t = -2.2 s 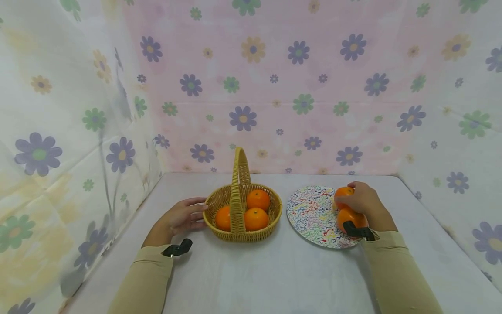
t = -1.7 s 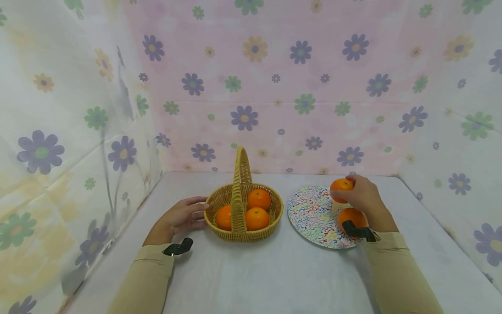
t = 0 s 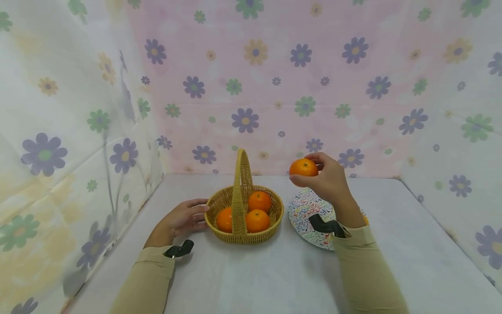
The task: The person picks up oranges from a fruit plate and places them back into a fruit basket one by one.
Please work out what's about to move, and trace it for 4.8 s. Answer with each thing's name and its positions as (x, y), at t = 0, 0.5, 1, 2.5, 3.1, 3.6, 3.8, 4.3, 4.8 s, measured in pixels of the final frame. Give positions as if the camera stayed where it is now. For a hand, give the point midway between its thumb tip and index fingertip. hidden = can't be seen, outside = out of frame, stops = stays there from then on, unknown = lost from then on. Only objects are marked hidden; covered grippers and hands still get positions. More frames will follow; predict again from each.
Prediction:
orange: (304, 172) (287, 172) (269, 179) (237, 190) (237, 196) (236, 199) stops
right hand: (293, 168) (280, 169) (262, 175) (234, 185) (234, 195) (230, 200) stops

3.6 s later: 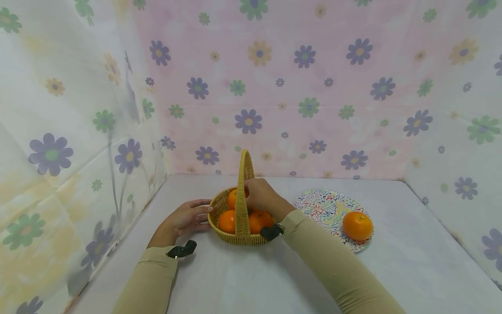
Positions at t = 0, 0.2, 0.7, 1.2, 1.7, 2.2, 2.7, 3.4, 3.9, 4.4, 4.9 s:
right hand: (233, 201) (234, 201) (233, 202) (234, 200) (238, 195) (258, 197) (291, 206) (331, 213) (346, 219) (348, 224) (348, 224)

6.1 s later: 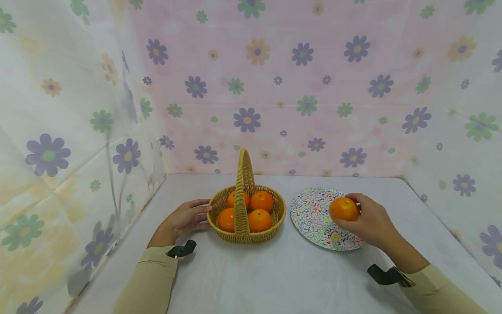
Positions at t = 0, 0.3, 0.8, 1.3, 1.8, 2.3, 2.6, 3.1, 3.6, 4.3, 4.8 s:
orange: (344, 211) (337, 206) (326, 196) (317, 183) (301, 179) (286, 188) (281, 193) (277, 198) stops
right hand: (335, 210) (327, 204) (318, 193) (308, 181) (294, 176) (280, 187) (276, 192) (271, 196) stops

